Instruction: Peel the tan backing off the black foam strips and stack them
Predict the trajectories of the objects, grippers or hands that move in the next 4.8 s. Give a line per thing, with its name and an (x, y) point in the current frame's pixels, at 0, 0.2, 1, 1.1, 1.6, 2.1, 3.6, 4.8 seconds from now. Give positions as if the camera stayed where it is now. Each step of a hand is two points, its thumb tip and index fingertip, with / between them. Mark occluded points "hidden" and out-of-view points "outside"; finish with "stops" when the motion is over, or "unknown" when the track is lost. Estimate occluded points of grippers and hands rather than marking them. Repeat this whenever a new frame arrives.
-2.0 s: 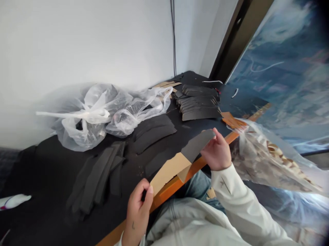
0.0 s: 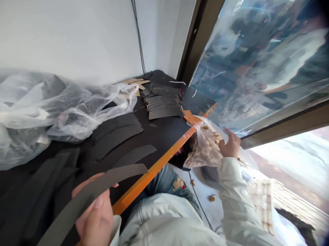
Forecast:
black adhesive foam strip: hidden hidden (123, 166) (125, 164) (126, 161) (126, 160) (132, 163) (138, 157)
right hand: (223, 137)/(225, 129) (229, 138)/(233, 130) (135, 155)/(133, 149) (134, 154)/(133, 148) (136, 152)/(133, 146) (136, 151)/(133, 145) (137, 152)/(134, 147) (148, 148)/(149, 149)

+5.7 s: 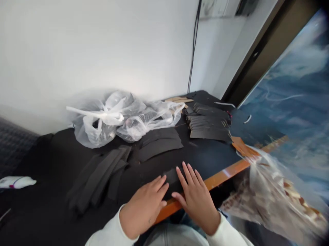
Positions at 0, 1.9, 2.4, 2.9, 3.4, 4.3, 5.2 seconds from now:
black adhesive foam strip: (171, 182) hidden hidden (98, 110) (102, 132) (117, 158) (117, 158)
black foam base strip: hidden hidden hidden (98, 116) (102, 136) hidden hidden
black foam base strip: hidden hidden hidden hidden hidden (157, 149) (162, 154)

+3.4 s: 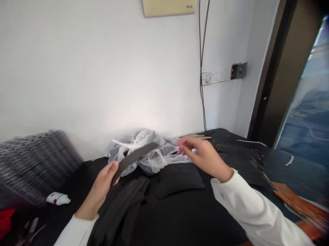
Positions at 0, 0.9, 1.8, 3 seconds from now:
black adhesive foam strip: (133, 157) (136, 189) stops
black adhesive foam strip: hidden hidden (218, 229) outside
black foam base strip: hidden (176, 186) (181, 192) (186, 214)
left hand: (119, 160)/(118, 172) (168, 206)/(172, 191) (165, 200)/(174, 191) outside
right hand: (179, 149)/(177, 150) (191, 188)/(183, 181) outside/(205, 229) outside

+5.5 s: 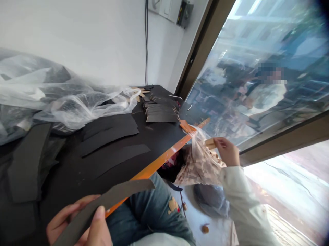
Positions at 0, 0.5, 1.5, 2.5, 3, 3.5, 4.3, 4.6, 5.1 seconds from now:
black adhesive foam strip: (105, 200) (73, 223) (116, 191) (114, 184) (115, 183) (110, 190) (117, 188) (124, 182) (134, 177)
left hand: (108, 204)/(80, 204) (73, 222)/(55, 235) (111, 206)/(97, 200) (101, 194)/(89, 181) (101, 193)/(91, 180) (83, 218)/(66, 209) outside/(40, 232) (134, 211)/(123, 178) unknown
right hand: (212, 139)/(210, 142) (163, 151)/(156, 144) (132, 180)/(137, 174) (124, 170)/(131, 169) (125, 169)/(132, 169) (124, 171)/(133, 168) (123, 172)/(133, 169) (124, 170)/(133, 167) (145, 166)/(151, 160)

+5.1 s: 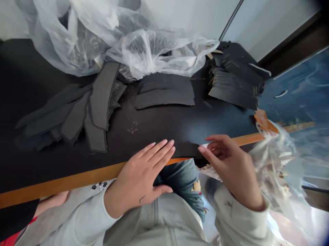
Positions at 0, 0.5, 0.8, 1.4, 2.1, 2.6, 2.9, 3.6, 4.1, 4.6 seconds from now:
black adhesive foam strip: (180, 149) (177, 149) (178, 150) (178, 150) (164, 153) (161, 155) (153, 157) hidden hidden hidden
black adhesive foam strip: hidden hidden hidden hidden hidden hidden hidden (228, 122) (242, 157) (191, 145)
black foam base strip: hidden hidden hidden hidden hidden hidden (168, 100) (168, 100) (170, 106) (173, 118)
tan backing paper: hidden hidden hidden hidden hidden hidden hidden hidden (216, 147) (205, 138)
right hand: (200, 146)/(206, 141) (195, 148)/(199, 147) (195, 149)/(199, 149) (232, 158)/(227, 154) (176, 171)/(179, 152) (163, 173)/(164, 151) (212, 134)/(210, 117) (219, 126)/(221, 115) (224, 153)/(221, 152) (213, 146)/(209, 143)

